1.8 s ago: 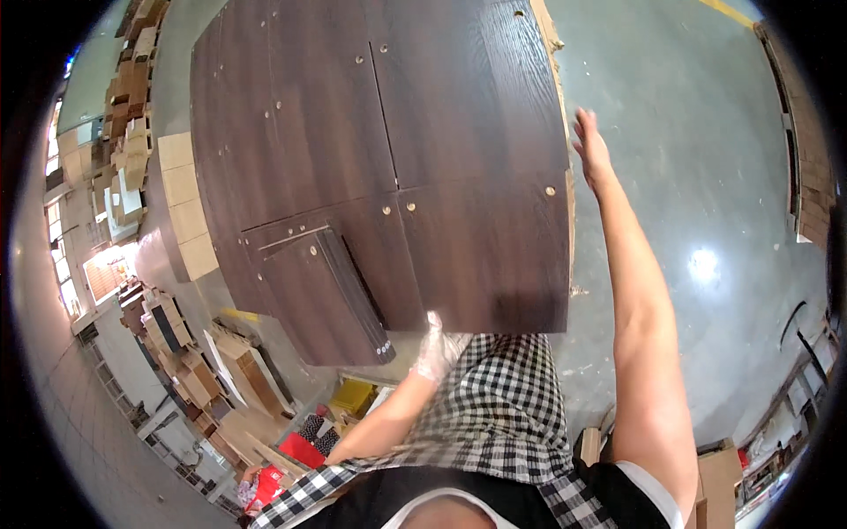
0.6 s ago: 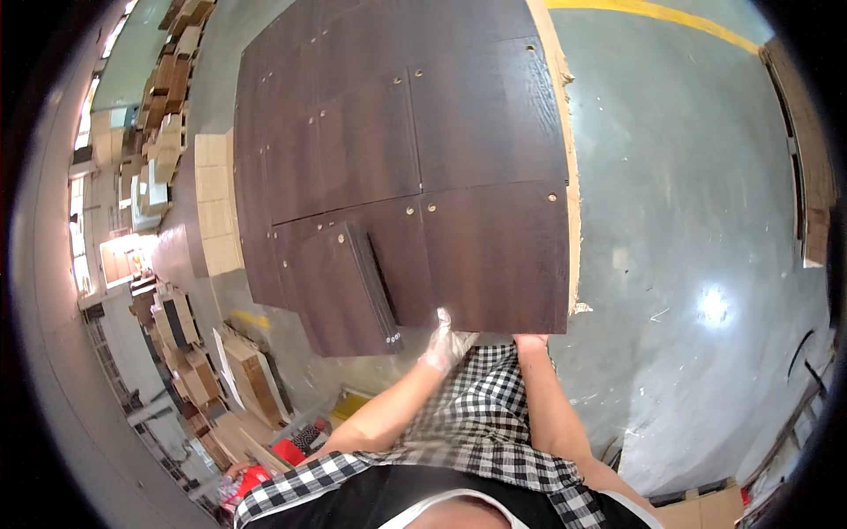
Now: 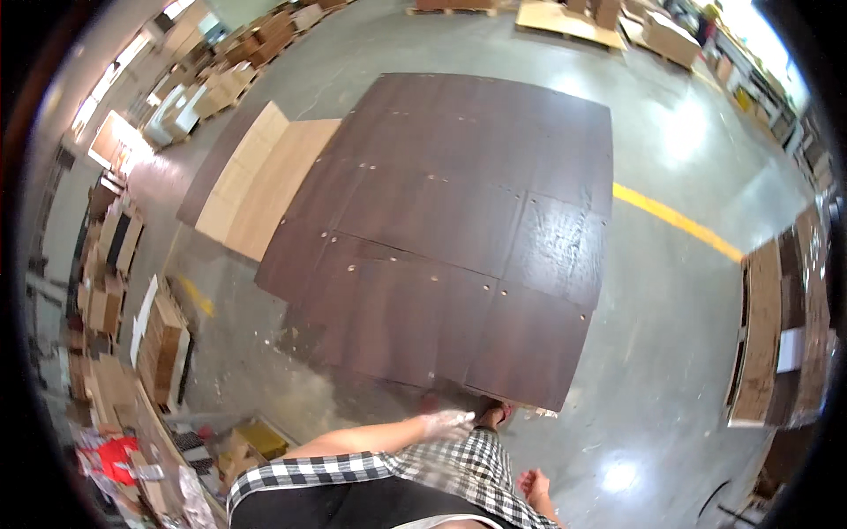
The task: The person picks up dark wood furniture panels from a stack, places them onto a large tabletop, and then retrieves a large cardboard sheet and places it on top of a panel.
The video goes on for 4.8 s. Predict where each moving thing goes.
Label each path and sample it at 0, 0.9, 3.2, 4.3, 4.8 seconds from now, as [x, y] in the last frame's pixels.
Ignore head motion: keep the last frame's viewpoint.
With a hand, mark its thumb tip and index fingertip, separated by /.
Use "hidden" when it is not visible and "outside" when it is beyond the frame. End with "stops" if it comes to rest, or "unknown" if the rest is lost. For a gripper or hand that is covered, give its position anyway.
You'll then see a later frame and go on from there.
small stack of dark wood panels: [377, 317] [377, 317] [390, 316] [393, 317] [397, 323]
left hand: [468, 416]/[470, 424] [386, 390]/[388, 395] [350, 322]/[343, 319] [354, 327]/[335, 318] [363, 326]/[356, 326]
right hand: [537, 467]/[527, 470] [520, 422]/[523, 422] [532, 452]/[529, 454] [443, 345]/[454, 346] [434, 347]/[445, 355]

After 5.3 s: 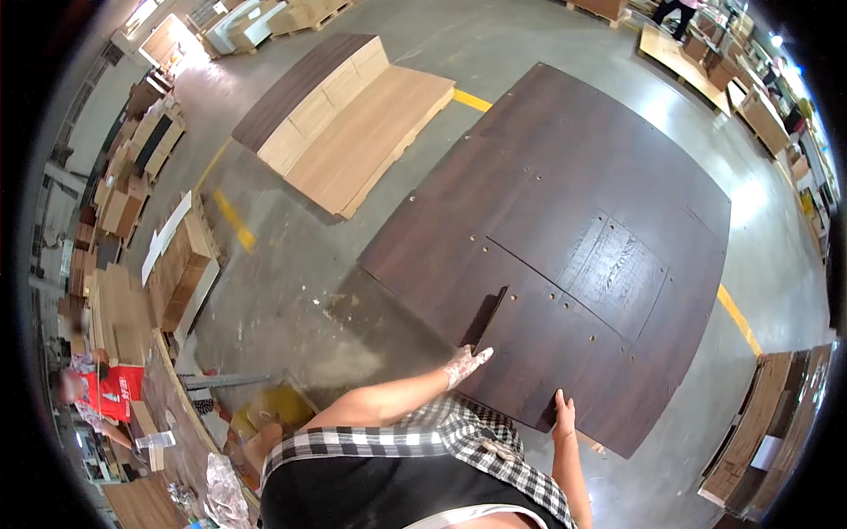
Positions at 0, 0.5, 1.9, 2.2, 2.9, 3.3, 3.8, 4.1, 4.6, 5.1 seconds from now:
small stack of dark wood panels: [523, 357] [527, 371] [583, 356] [564, 340] [541, 334] [542, 339] [546, 346] [551, 348] [556, 343] [566, 339]
left hand: [492, 352]/[470, 348] [492, 363]/[487, 365] [535, 345]/[537, 348] [528, 305]/[532, 305] [531, 243]/[565, 260] [542, 252]/[573, 268] [545, 248]/[571, 256] [554, 251]/[571, 260] [529, 246]/[550, 256] [531, 251]/[549, 256]
right hand: [560, 391]/[563, 395] [567, 396]/[575, 398] [598, 384]/[645, 363] [578, 381]/[629, 349] [520, 402]/[571, 362] [520, 415]/[577, 379] [523, 422]/[592, 418] [528, 412]/[583, 409] [560, 405]/[618, 388] [559, 395]/[620, 383]

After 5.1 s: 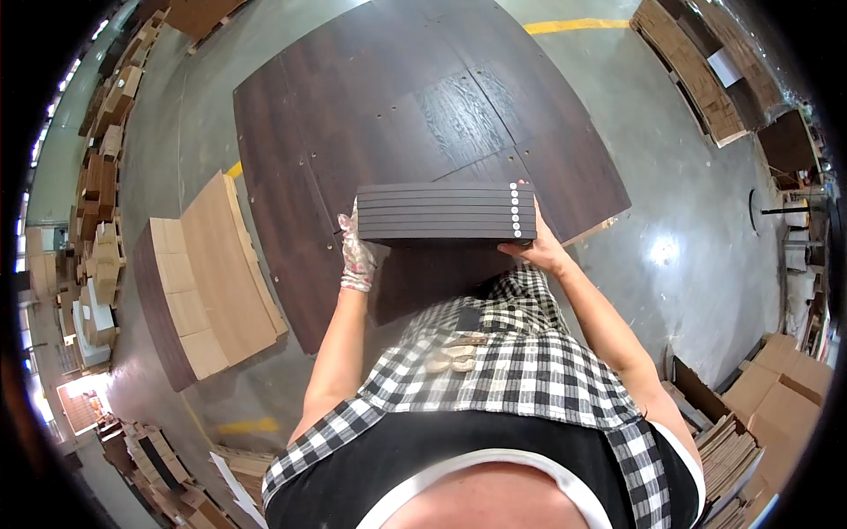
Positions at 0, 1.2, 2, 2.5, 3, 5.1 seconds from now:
small stack of dark wood panels: [445, 218] [432, 223] [532, 244] [648, 250] [684, 234] [722, 204]
left hand: [339, 214]/[361, 194] [331, 228]/[353, 202] [471, 247]/[501, 233] [583, 220]/[595, 225] [653, 195]/[651, 209] [681, 176]/[681, 188]
right hand: [501, 251]/[526, 183] [448, 240]/[405, 192] [566, 242]/[568, 148] [697, 246]/[689, 219] [713, 251]/[710, 233] [744, 211]/[736, 196]

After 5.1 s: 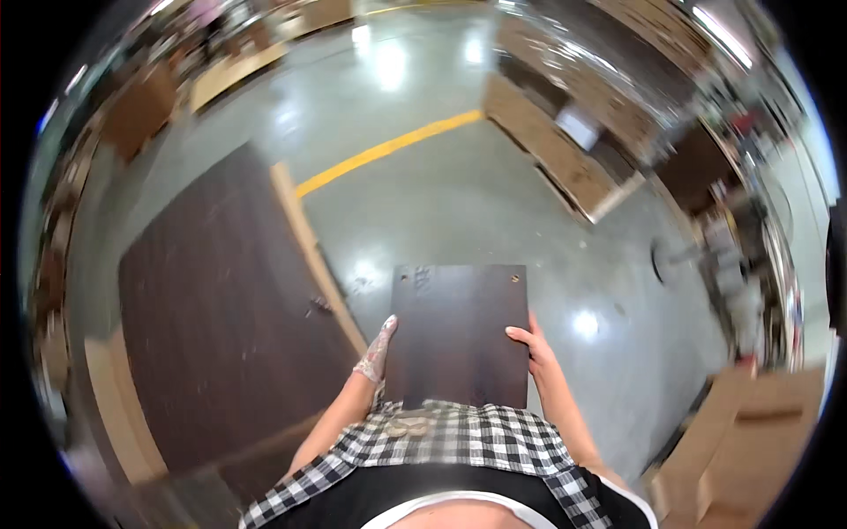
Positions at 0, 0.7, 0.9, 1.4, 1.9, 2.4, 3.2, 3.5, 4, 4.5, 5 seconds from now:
small stack of dark wood panels: [458, 337] [387, 326] [361, 354] [296, 392] [295, 389] [298, 375] [302, 386] stops
left hand: [393, 319]/[415, 325] [350, 366]/[362, 355] [343, 396]/[351, 376] [303, 432]/[309, 418] [309, 428]/[312, 419] [311, 426]/[314, 411] [482, 389]/[478, 390] [468, 397]/[466, 390] [546, 391]/[543, 386] [529, 401]/[527, 406] [539, 400]/[537, 402]
right hand: [510, 331]/[517, 305] [399, 273]/[388, 266] [359, 297]/[347, 292] [286, 348]/[275, 344] [282, 340]/[271, 337] [363, 292]/[361, 293] [390, 301]/[390, 303] [397, 311]/[396, 313] [465, 340]/[462, 341] [433, 376]/[433, 376] [443, 416]/[445, 417]

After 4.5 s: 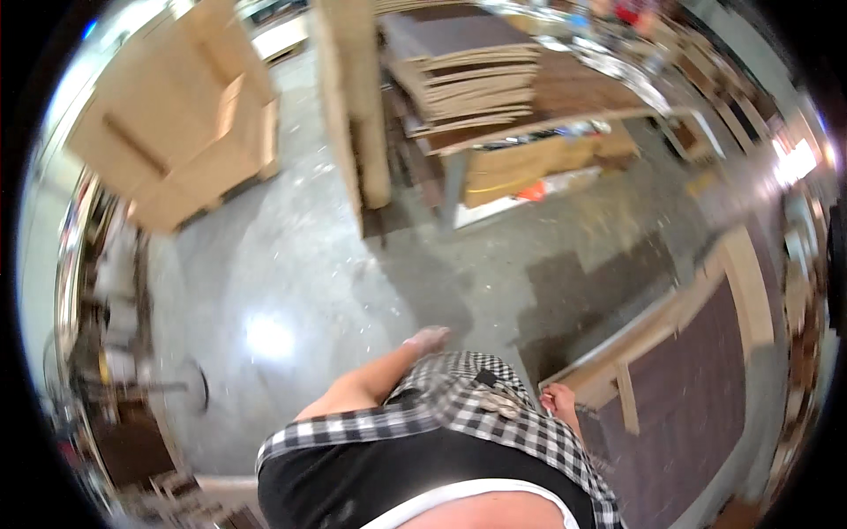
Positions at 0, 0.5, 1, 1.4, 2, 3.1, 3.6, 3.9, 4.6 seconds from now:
large cardboard sheet: [336, 112] [336, 112] [336, 112] [336, 112] [309, 92] [256, 100] [283, 162] [303, 238] [354, 280]
left hand: [440, 339]/[441, 332] [426, 336]/[426, 332] [348, 279]/[353, 283] [326, 291]/[336, 296] [309, 256]/[317, 261] [284, 239]/[288, 239] [207, 137]/[225, 138] [203, 138]/[219, 144] [242, 151]/[257, 157]
right hand: [546, 387]/[546, 387] [547, 350]/[544, 347] [426, 243]/[425, 243] [351, 96]/[370, 85] [287, 113]/[291, 102] [241, 149]/[241, 135] [271, 214]/[267, 193] [339, 363]/[333, 334] [416, 414]/[424, 404]

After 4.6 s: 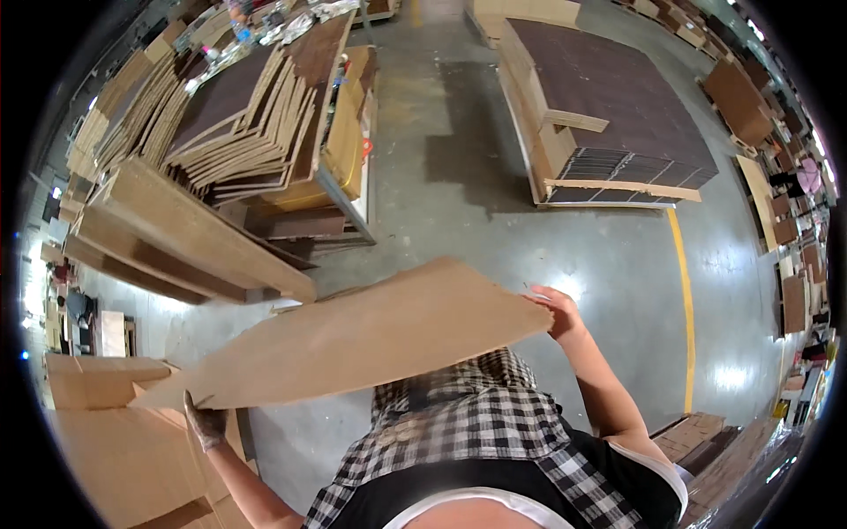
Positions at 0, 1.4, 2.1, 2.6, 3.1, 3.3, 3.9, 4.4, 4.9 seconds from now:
large cardboard sheet: [371, 337] [614, 361] [677, 316] [692, 387] [728, 370] [754, 299] [691, 128] [643, 128] [628, 143]
left hand: [186, 391]/[199, 379] [447, 329]/[442, 315] [703, 260]/[700, 260] [736, 338]/[736, 331] [793, 326]/[785, 320] [795, 235]/[794, 235] [627, 60]/[627, 60] [570, 94]/[570, 97] [524, 101]/[506, 108]
right hand: [542, 294]/[533, 286] [751, 369]/[745, 369] [701, 517]/[701, 515] outside outside [661, 497]/[662, 501] [712, 276]/[722, 280] [685, 259]/[672, 259] [707, 252]/[693, 253]

